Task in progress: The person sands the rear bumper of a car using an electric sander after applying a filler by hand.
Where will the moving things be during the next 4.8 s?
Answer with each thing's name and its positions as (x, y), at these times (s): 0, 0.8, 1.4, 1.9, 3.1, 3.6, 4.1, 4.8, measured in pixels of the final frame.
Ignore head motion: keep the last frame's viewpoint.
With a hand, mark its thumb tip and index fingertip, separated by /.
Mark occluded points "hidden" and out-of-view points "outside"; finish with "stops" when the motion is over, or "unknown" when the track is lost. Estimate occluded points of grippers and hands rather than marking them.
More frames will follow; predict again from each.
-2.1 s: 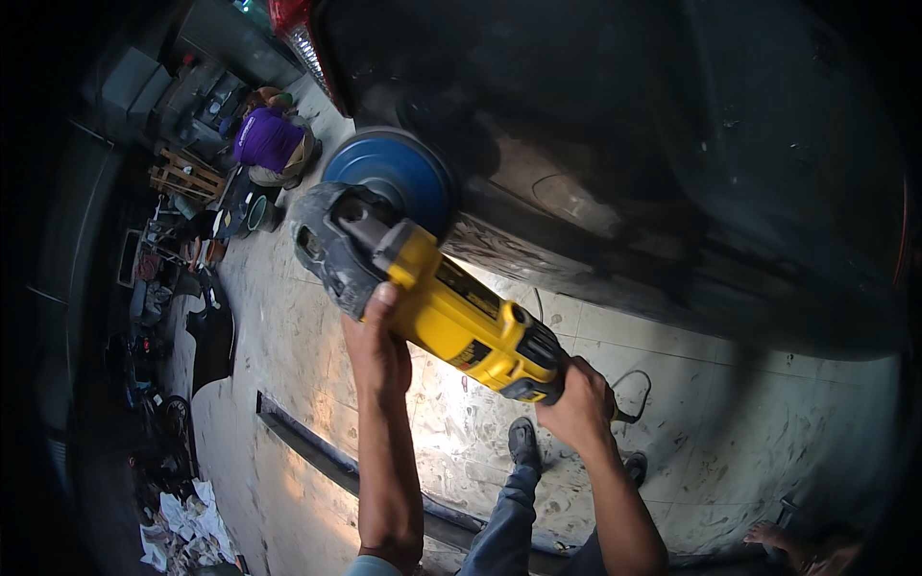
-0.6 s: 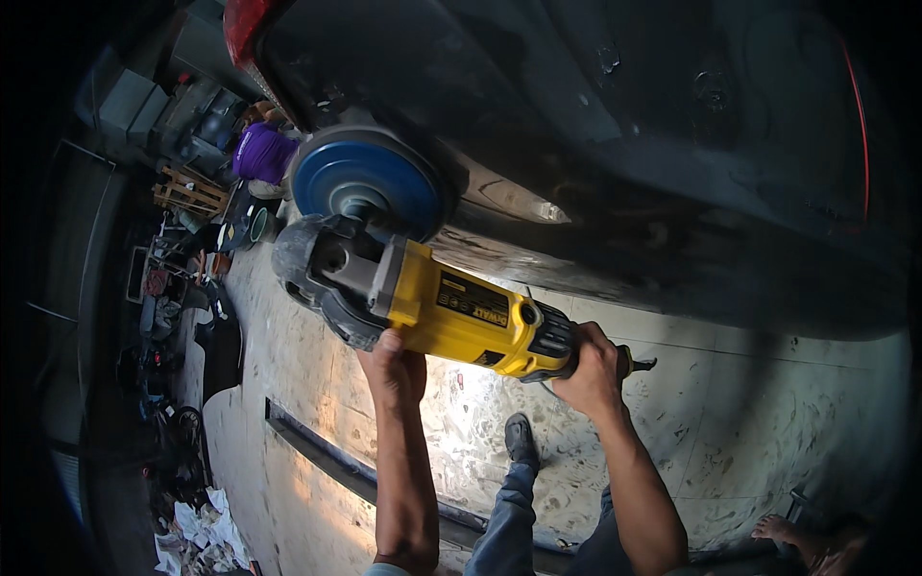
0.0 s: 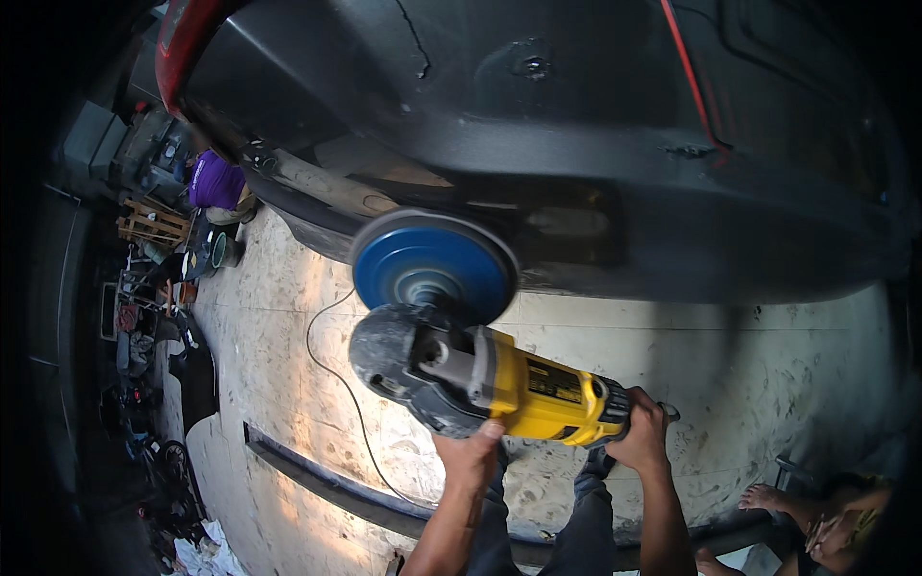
yellow electric sander with blue disc: (493, 374) (427, 353) (393, 321) (479, 325) (437, 323) (407, 333) (512, 333) (472, 330)
left hand: (496, 423)/(456, 372) (415, 389)/(394, 346) (376, 372)/(372, 324) (470, 395)/(458, 341) (431, 385)/(428, 338) (389, 366)/(392, 326) (528, 396)/(504, 352) (470, 382)/(458, 338)
right hand: (609, 431)/(615, 402) (527, 390)/(529, 370) (504, 369)/(506, 346) (550, 375)/(556, 357) (531, 357)/(535, 335) (515, 345)/(512, 323) (575, 367)/(582, 353) (547, 350)/(551, 336)

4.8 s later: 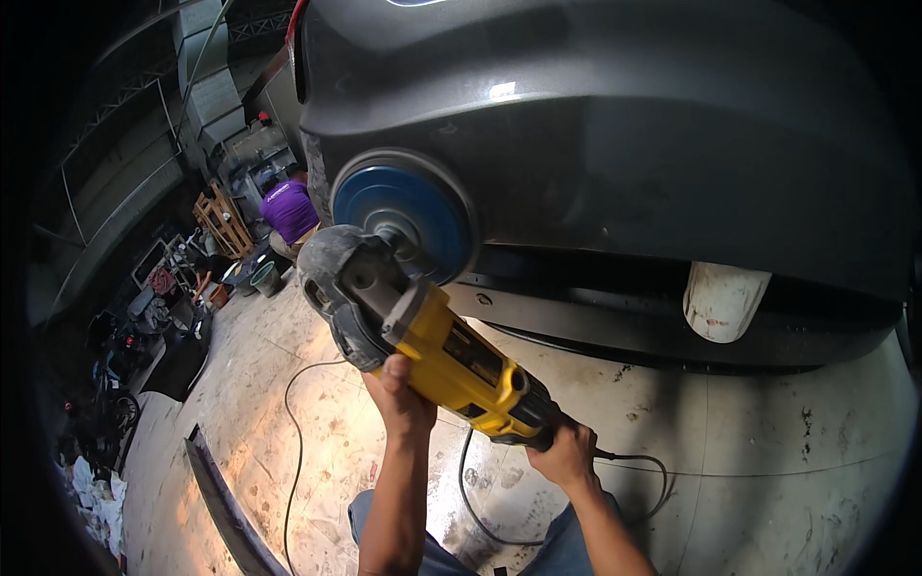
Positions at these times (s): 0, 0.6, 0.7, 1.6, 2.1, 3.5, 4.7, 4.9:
yellow electric sander with blue disc: (429, 334) (538, 366) (509, 360) (373, 318) (532, 364) (358, 290) (304, 248) (318, 244)
left hand: (383, 363)/(404, 322) (551, 422)/(504, 364) (521, 415)/(482, 356) (334, 329)/(364, 304) (562, 425)/(506, 362) (322, 307)/(333, 285) (274, 254)/(295, 241) unknown
right hand: (531, 433)/(541, 412) (579, 472)/(592, 451) (572, 465)/(584, 443) (485, 408)/(491, 377) (592, 477)/(604, 455) (433, 387)/(440, 367) (371, 339)/(379, 316) (369, 338)/(378, 316)

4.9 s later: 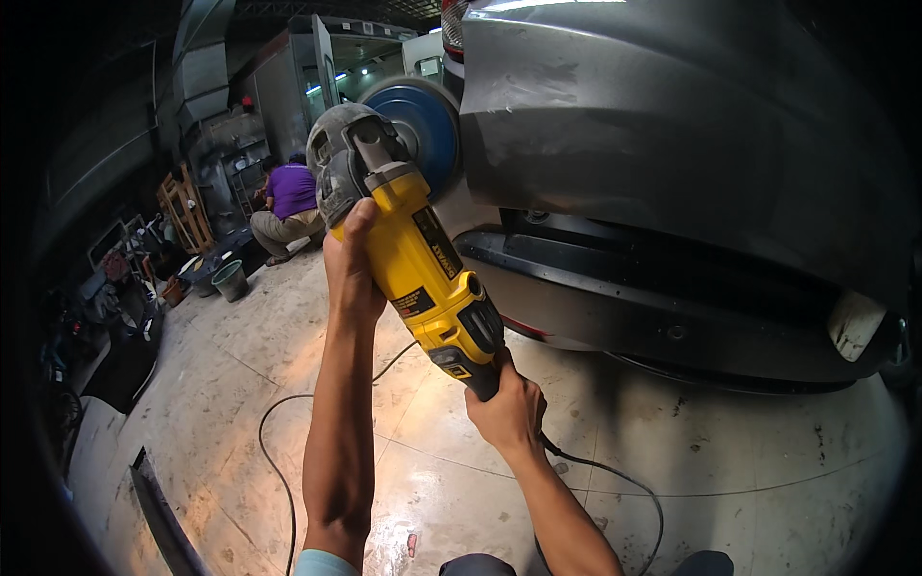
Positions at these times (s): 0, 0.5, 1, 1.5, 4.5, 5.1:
yellow electric sander with blue disc: (395, 223) (326, 265) (405, 238) (487, 239) (695, 356) (504, 303)
right hand: (475, 383)/(491, 350) (461, 413)/(471, 365) (508, 412)/(525, 372) (542, 444)/(564, 406) (614, 480)/(636, 461) (561, 447)/(574, 418)

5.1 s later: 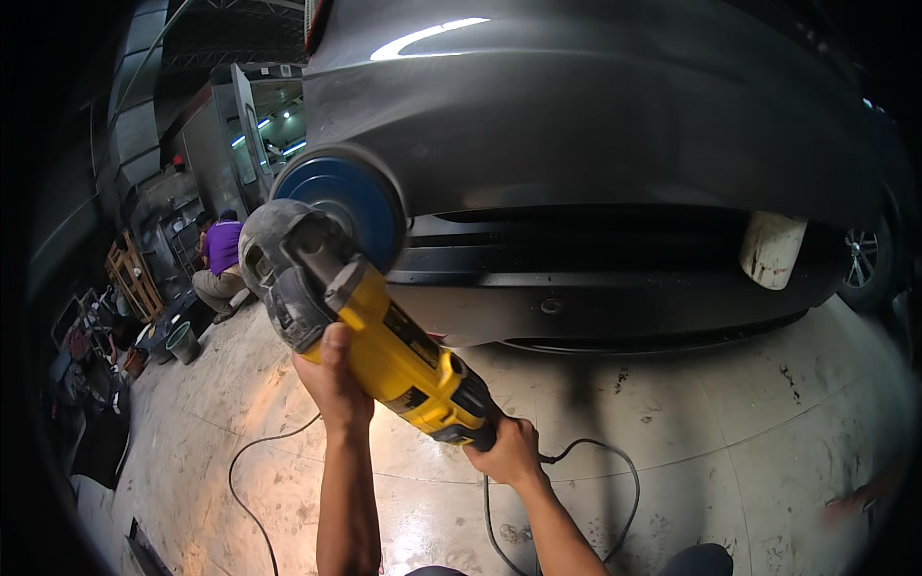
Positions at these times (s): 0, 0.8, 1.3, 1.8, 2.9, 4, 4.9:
yellow electric sander with blue disc: (360, 310) (413, 254) (309, 245) (619, 226) (543, 194) (357, 287) (272, 149)
left hand: (332, 328)/(334, 298) (410, 252)/(386, 224) (256, 230)/(293, 215) (715, 233)/(563, 162) (611, 152)/(558, 150) (344, 283)/(327, 257) (224, 137)/(258, 120)
right hand: (464, 438)/(473, 408) (491, 437)/(505, 411) (432, 409)/(439, 370) (573, 457)/(587, 452) (568, 439)/(580, 388) (461, 455)/(473, 416) (293, 306)/(319, 280)

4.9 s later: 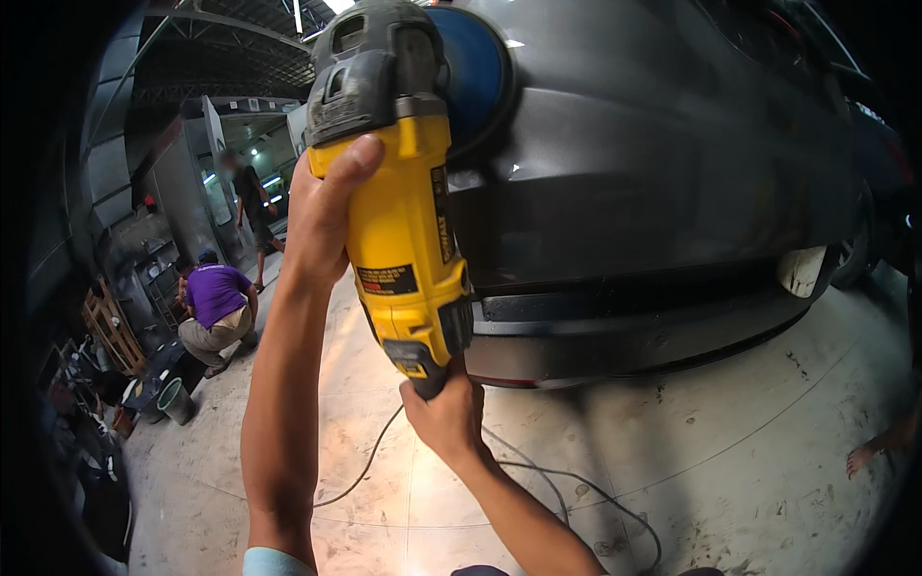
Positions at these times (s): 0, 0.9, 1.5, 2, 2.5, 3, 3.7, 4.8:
yellow electric sander with blue disc: (399, 176) (370, 170) (373, 185) (382, 208) (373, 219) (401, 197) (585, 182) (389, 167)
left hand: (376, 141)/(392, 130) (328, 157)/(365, 126) (330, 170)/(367, 144) (349, 190)/(378, 167) (343, 197)/(364, 175) (400, 153)/(404, 149) (712, 189)/(644, 146) (377, 142)/(385, 126)
right hand: (407, 379)/(436, 344) (384, 362)/(413, 325) (384, 377)/(411, 343) (388, 409)/(410, 383) (393, 423)/(421, 384) (411, 408)/(440, 363) (498, 408)/(512, 387) (418, 368)/(434, 333)

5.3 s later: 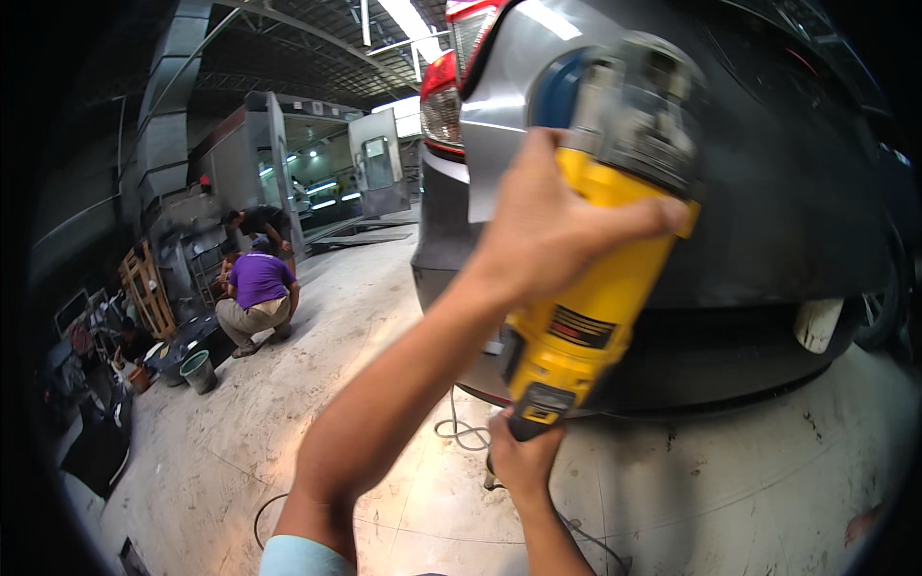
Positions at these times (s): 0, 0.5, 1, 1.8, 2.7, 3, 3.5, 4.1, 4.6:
yellow electric sander with blue disc: (608, 213) (496, 198) (440, 197) (529, 236) (757, 288) (582, 310) (498, 364) (519, 299) (561, 312)
left hand: (677, 219)/(597, 156) (525, 185)/(492, 157) (439, 168)/(441, 158) (576, 221)/(527, 189) (806, 314)/(732, 234) (650, 312)/(567, 248) (540, 389)/(477, 320) (565, 214)/(494, 224) (631, 160)/(537, 202)
right hand: (498, 416)/(504, 412) (461, 391)/(475, 376) (441, 382)/(465, 354) (481, 434)/(494, 420) (593, 478)/(595, 482) (533, 490)/(545, 471) (500, 503)/(513, 485) (609, 486)/(619, 472) (699, 546)/(715, 508)

